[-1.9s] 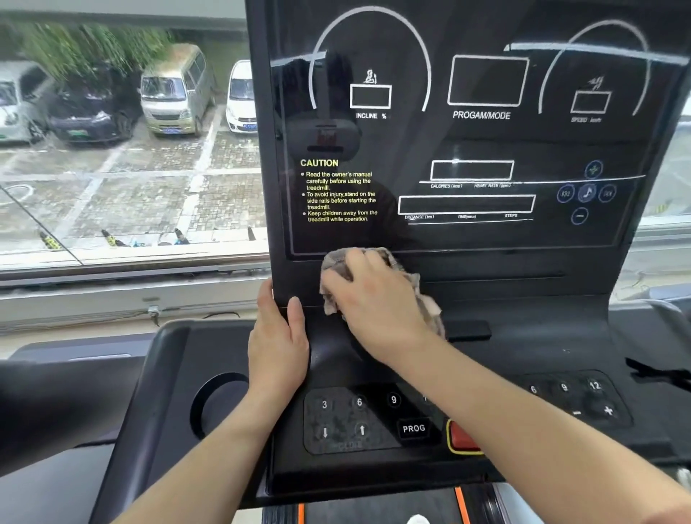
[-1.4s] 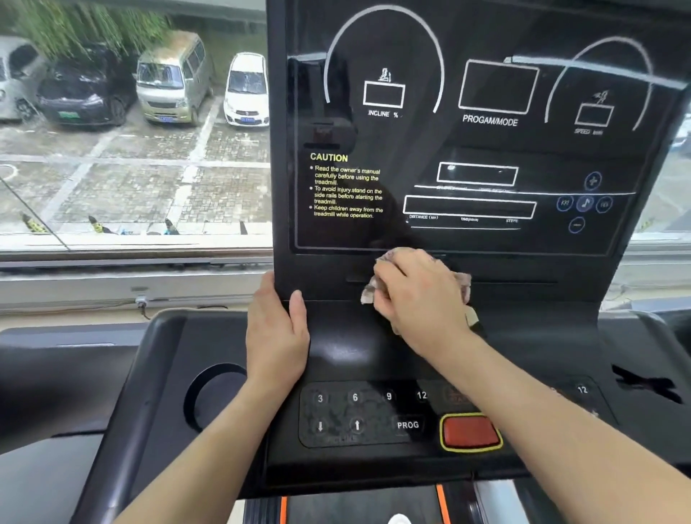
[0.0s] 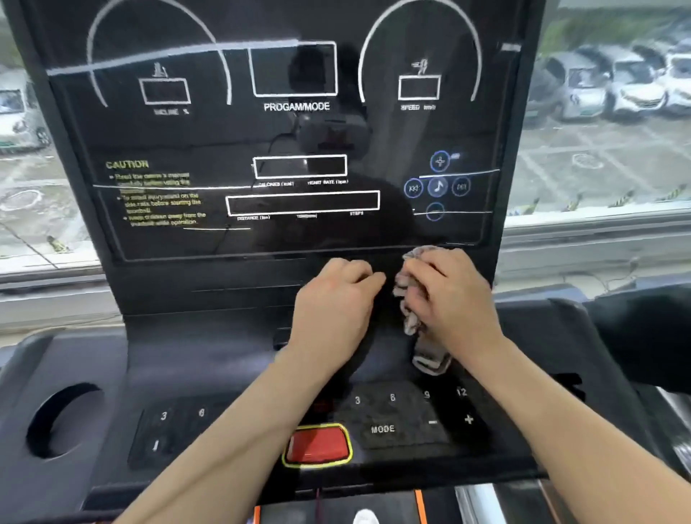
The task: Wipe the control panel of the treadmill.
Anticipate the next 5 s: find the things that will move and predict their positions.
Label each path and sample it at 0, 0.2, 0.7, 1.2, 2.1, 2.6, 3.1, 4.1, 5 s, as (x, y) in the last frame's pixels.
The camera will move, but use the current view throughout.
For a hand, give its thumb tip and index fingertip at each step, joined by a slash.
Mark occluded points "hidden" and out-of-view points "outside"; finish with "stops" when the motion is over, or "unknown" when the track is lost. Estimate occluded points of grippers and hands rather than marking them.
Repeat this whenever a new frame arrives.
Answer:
striped cleaning cloth: (423, 308) (446, 313) (418, 305) (332, 290) (152, 303) (140, 211) outside (290, 84) outside
left hand: (370, 289)/(376, 284) (389, 287)/(397, 281) (325, 286)/(333, 285) (262, 288)/(263, 291) (86, 303)/(105, 281) (41, 184)/(50, 156) outside (252, 111)/(238, 53) outside
right hand: (416, 284)/(409, 267) (436, 282)/(430, 269) (399, 283)/(393, 269) (299, 287)/(294, 272) (117, 329)/(104, 310) (91, 242)/(91, 204) outside (262, 107)/(262, 19) outside

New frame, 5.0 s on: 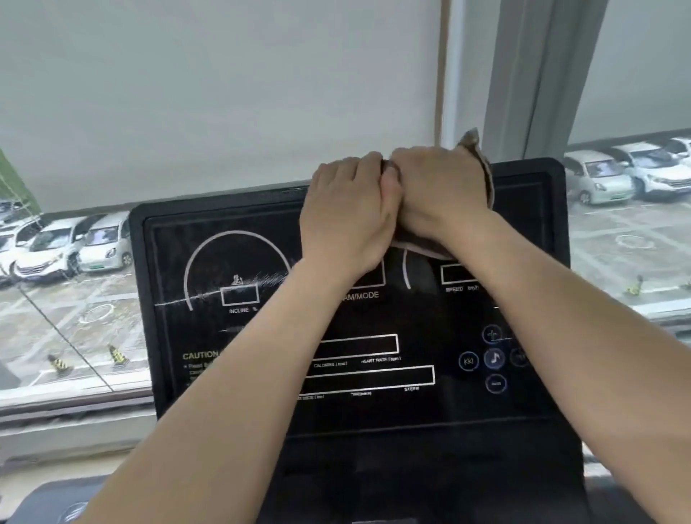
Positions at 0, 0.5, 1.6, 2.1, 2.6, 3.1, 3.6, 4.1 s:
striped cleaning cloth: (445, 200) (234, 231) (517, 324) (544, 275) outside outside outside outside
left hand: (388, 171)/(375, 176) (138, 188)/(152, 207) (454, 327)/(451, 274) (520, 288)/(521, 237) outside outside outside outside
right hand: (393, 175)/(400, 179) (154, 171)/(196, 190) (461, 312)/(479, 255) (534, 273)/(576, 235) outside/(570, 507) outside outside outside

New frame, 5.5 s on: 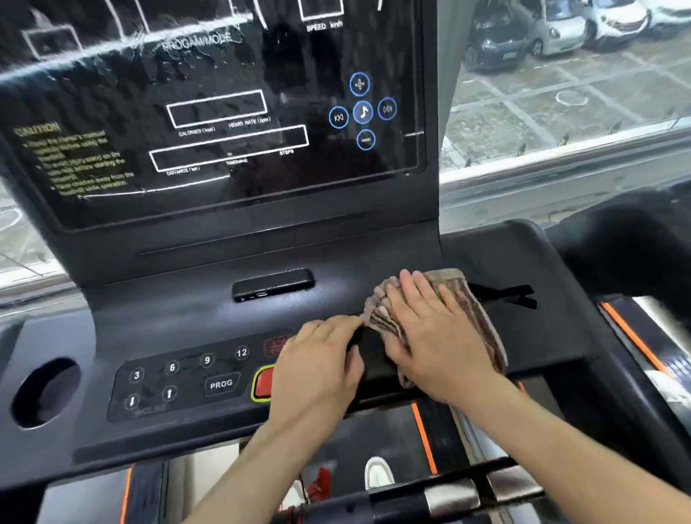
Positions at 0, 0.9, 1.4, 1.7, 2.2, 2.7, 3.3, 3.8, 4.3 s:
striped cleaning cloth: (434, 322) (358, 332) (325, 336) (350, 325) (251, 339) (163, 354) (252, 341) (89, 253) (140, 108)
left hand: (350, 356)/(358, 324) (239, 375)/(258, 343) (224, 374)/(250, 350) (209, 378)/(235, 352) (144, 419)/(170, 382) (72, 452)/(80, 393) (120, 412)/(116, 376) (59, 343)/(61, 294) (71, 214)/(75, 173)
right hand: (383, 334)/(385, 294) (321, 334)/(317, 320) (294, 343)/(286, 334) (317, 336)/(310, 328) (214, 357)/(228, 357) (101, 395)/(132, 382) (195, 385)/(193, 362) (49, 273)/(53, 264) (143, 139)/(138, 106)

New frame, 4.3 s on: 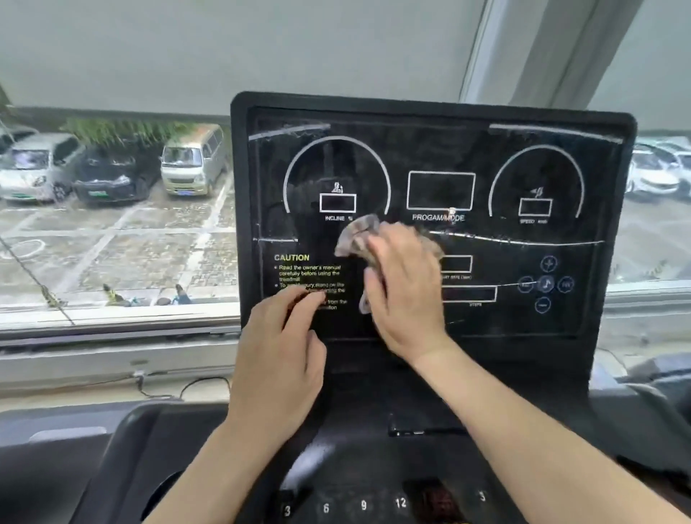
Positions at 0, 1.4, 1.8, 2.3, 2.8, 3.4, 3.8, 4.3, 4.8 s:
striped cleaning cloth: (376, 251) (492, 122) (540, 236) (527, 202) (540, 295) (559, 290) (551, 395) (568, 453) (581, 482)
left hand: (308, 333)/(315, 295) (621, 111)/(599, 93) (625, 281)/(633, 255) (590, 207)/(597, 166) (569, 306)/(581, 287) (611, 316)/(619, 268) (606, 435)/(587, 389) (641, 510)/(627, 446) outside/(633, 489)
right hand: (371, 275)/(371, 248) (537, 143)/(548, 112) (556, 275)/(585, 237) (553, 238)/(574, 182) (610, 298)/(598, 289) (600, 331)/(594, 337) (610, 399)/(585, 383) (644, 471)/(634, 442) outside/(655, 511)

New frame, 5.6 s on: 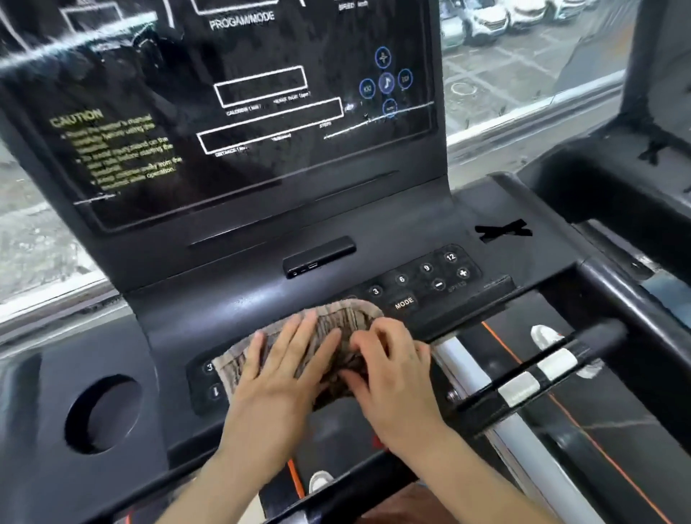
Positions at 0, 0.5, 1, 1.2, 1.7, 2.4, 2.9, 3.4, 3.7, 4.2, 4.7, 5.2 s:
striped cleaning cloth: (308, 348) (195, 373) (190, 373) (171, 319) (228, 233) (146, 105) (194, 71) (303, 153) (305, 88) outside (405, 131) (442, 236)
left hand: (301, 397)/(325, 333) (192, 375)/(152, 334) (203, 387)/(179, 342) (154, 336)/(148, 314) (193, 232)/(203, 220) (73, 103)/(76, 77) (138, 72)/(134, 39) (274, 180)/(265, 138) (281, 119)/(272, 61) (324, 97)/(317, 8) (380, 191)/(388, 156) (419, 269)/(424, 255)
right hand: (342, 377)/(350, 344) (236, 404)/(211, 370) (233, 370)/(220, 359) (232, 301)/(201, 295) (256, 225)/(244, 217) (213, 89)/(193, 75) (242, 25)/(227, 17) (326, 116)/(323, 122) (321, 53)/(326, 31) outside (399, 144)/(432, 106) (461, 262)/(456, 248)

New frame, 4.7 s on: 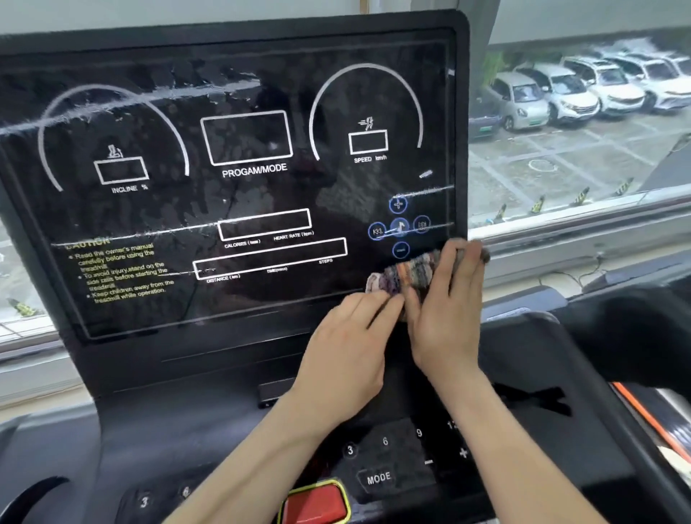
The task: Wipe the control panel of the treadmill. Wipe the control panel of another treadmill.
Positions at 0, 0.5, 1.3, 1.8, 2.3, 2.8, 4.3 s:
striped cleaning cloth: (416, 276) (448, 395) outside outside outside outside hidden
left hand: (370, 345)/(392, 299) (406, 441)/(421, 416) outside outside outside outside unknown
right hand: (410, 284)/(455, 249) (467, 434)/(468, 406) outside outside outside outside unknown

